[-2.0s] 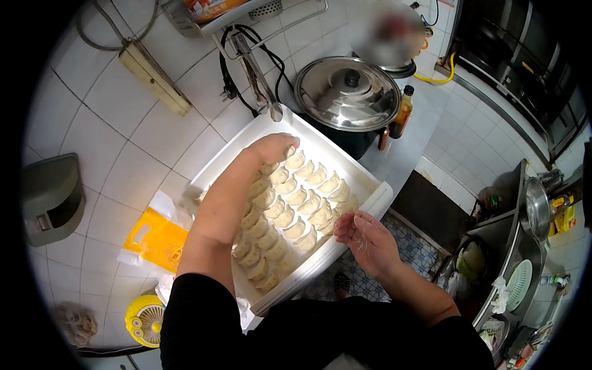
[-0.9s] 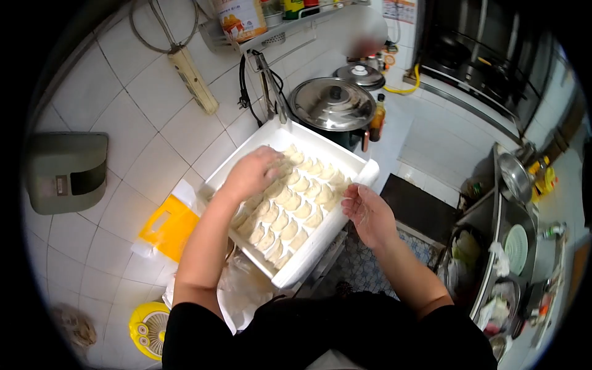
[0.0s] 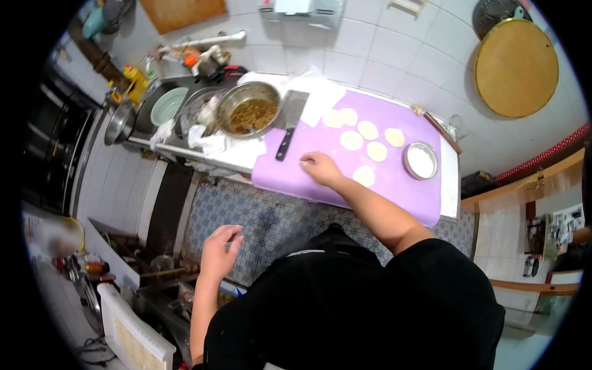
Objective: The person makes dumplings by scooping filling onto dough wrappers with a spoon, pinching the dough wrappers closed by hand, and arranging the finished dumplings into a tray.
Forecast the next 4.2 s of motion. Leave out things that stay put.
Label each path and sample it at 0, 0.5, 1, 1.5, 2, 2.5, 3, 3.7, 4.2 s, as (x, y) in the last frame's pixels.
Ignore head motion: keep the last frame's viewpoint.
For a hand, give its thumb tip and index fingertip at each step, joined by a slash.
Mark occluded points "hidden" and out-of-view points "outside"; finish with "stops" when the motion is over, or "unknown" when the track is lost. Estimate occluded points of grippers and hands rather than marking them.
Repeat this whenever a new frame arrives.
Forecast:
round dough wrapper (dumpling): (333, 118) (333, 118) (332, 119) (324, 107) (298, 114) (295, 116) (294, 115) (285, 110) (285, 110)
left hand: (239, 239)/(240, 229) (320, 168)/(318, 162) (291, 166)/(289, 162) (253, 140)/(250, 127) (245, 122)/(244, 120) (242, 123)/(243, 124) (245, 124)/(246, 124) (233, 126)/(238, 127) (231, 128)/(237, 129)
right hand: (301, 164)/(302, 162) (337, 114)/(336, 107) (329, 115)/(330, 110) (327, 104)/(324, 105) (304, 106)/(296, 107) (303, 108)/(292, 110) (302, 107)/(291, 109) (294, 102)/(282, 105) (293, 102)/(283, 106)

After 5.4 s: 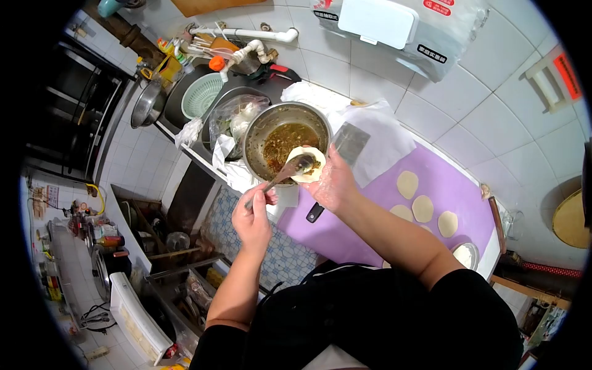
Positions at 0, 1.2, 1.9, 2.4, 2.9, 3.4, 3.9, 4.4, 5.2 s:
round dough wrapper (dumpling): (306, 164) (327, 177) (326, 238) (332, 298) (337, 345) (345, 366) (424, 369) (472, 354) (476, 342)
left hand: (259, 193)/(264, 185) (286, 181)/(283, 170) (313, 257)/(323, 253) (335, 311)/(316, 269) (338, 352)/(331, 332) outside/(344, 356) (427, 369)/(435, 357) (472, 354)/(479, 339) (474, 341)/(480, 326)
right hand: (331, 143)/(302, 144) (357, 155)/(325, 158) (352, 208)/(317, 214) (335, 305)/(323, 288) (362, 347)/(365, 337) (364, 366)/(363, 364) (440, 366)/(444, 367) (480, 352)/(484, 351) (485, 341)/(489, 341)

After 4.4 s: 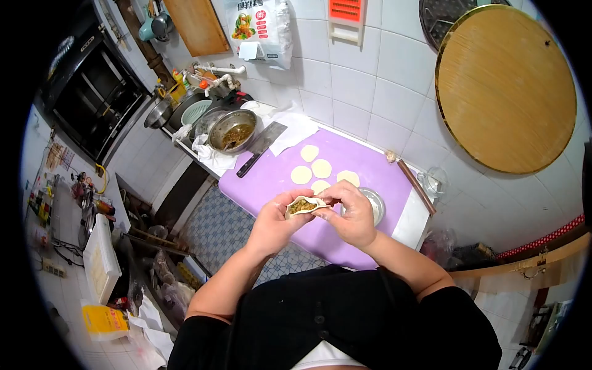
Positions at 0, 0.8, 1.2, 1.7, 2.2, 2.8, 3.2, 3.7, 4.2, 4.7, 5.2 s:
round dough wrapper (dumpling): (304, 206) (315, 202) (315, 198) (314, 197) (315, 196) (318, 199) (318, 199) (317, 198) (316, 209) (310, 208) (306, 208)
left hand: (310, 213)/(312, 193) (321, 212)/(320, 191) (318, 206)/(314, 185) (311, 206)/(312, 186) (308, 206)/(307, 194) (313, 211)/(312, 192) (316, 209)/(318, 191) (326, 217)/(317, 180) (321, 213)/(325, 190) (307, 211)/(315, 190) (295, 208)/(309, 186)
right hand: (319, 210)/(319, 203) (327, 202)/(327, 196) (326, 203)/(326, 193) (321, 201)/(321, 194) (322, 202)/(322, 196) (321, 203)/(319, 195) (319, 201)/(319, 195) (319, 203)/(318, 199) (312, 206)/(309, 195) (312, 207)/(311, 201) (313, 212)/(309, 205)

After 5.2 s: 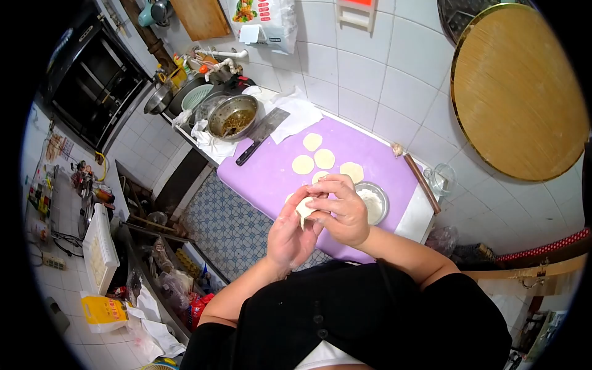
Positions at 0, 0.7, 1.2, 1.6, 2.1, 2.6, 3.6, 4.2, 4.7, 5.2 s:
round dough wrapper (dumpling): (305, 209) (309, 210) (311, 209) (296, 218) (292, 232) (290, 223) (285, 215) (332, 201) (366, 207) (375, 199)
left hand: (292, 209)/(309, 184) (292, 203)/(311, 180) (295, 195)/(319, 182) (276, 192)/(313, 189) (275, 197)/(310, 193) (271, 198)/(307, 192) (270, 199)/(284, 181) (339, 203)/(340, 190) (366, 212)/(367, 207) (374, 199)/(377, 196)
right hand: (312, 214)/(308, 207) (319, 205)/(318, 200) (318, 205)/(315, 198) (306, 222)/(302, 219) (296, 233)/(291, 228) (293, 228)/(291, 227) (291, 213)/(285, 207) (360, 191)/(358, 170) (405, 204)/(402, 201) (405, 187)/(390, 186)

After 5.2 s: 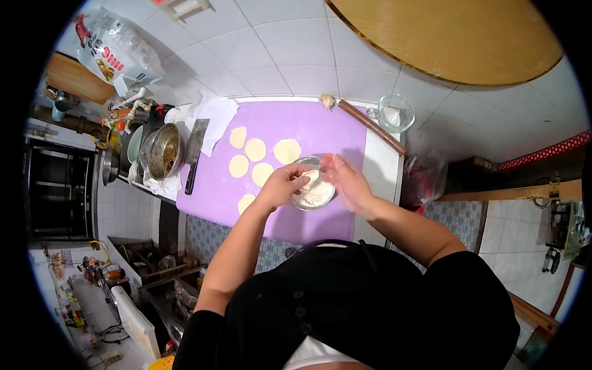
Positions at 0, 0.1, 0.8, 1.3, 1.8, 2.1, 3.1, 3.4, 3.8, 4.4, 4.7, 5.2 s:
round dough wrapper (dumpling): (310, 179) (311, 184) (178, 237) (138, 308) (129, 331) (124, 334) hidden hidden (125, 332) hidden hidden hidden
left hand: (307, 182)/(311, 174) (305, 186)/(313, 174) (183, 247)/(174, 229) (141, 311)/(132, 301) (130, 332)/(126, 328) (124, 332)/(122, 331) (130, 326)/(128, 322) (130, 327)/(127, 322) (126, 333)/(123, 331) (124, 304)/(122, 301) (139, 282)/(137, 276) (164, 224)/(164, 216)
right hand: (337, 154)/(320, 159) (329, 153)/(303, 162) (184, 204)/(169, 212) (126, 290)/(133, 300) (120, 311)/(126, 317) (112, 311)/(115, 315) (112, 311)/(114, 314) (113, 312)/(115, 314) (112, 312)/(114, 314) (118, 288)/(121, 290) (136, 252)/(140, 250) (241, 145)/(244, 136)

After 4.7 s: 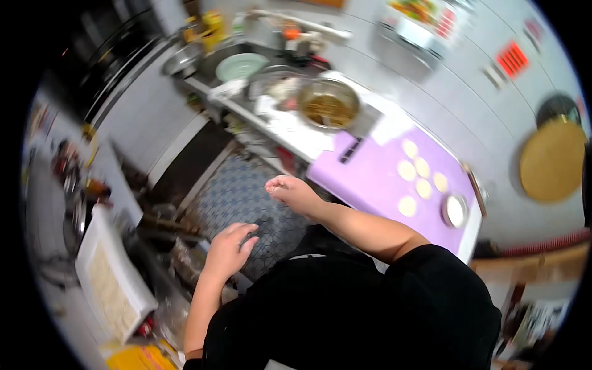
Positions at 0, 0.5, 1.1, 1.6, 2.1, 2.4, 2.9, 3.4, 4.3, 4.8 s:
round dough wrapper: (422, 167) (422, 167) (426, 159) (404, 140) (381, 144) (377, 135) (369, 124) (367, 120) (362, 98) (364, 98)
metal spoon: (330, 121) (330, 121) (330, 121) (330, 113) (327, 114) (338, 115) (322, 119) (322, 121) (352, 111) (349, 103)
left hand: (255, 240)/(254, 228) (382, 182)/(383, 174) (344, 146)/(346, 134) (330, 120)/(333, 115) (327, 106)/(324, 108) (337, 112)/(335, 112) (313, 110)/(316, 113) (313, 112)/(316, 115) (346, 125)/(351, 116) (336, 97)/(337, 99)
right hand: (271, 189)/(268, 190) (419, 158)/(419, 153) (428, 160)/(425, 159) (410, 135)/(402, 133) (386, 137)/(377, 139) (382, 128)/(372, 129) (376, 117)/(365, 118) (372, 113)/(363, 113) (373, 92)/(361, 87) (379, 92)/(361, 90)

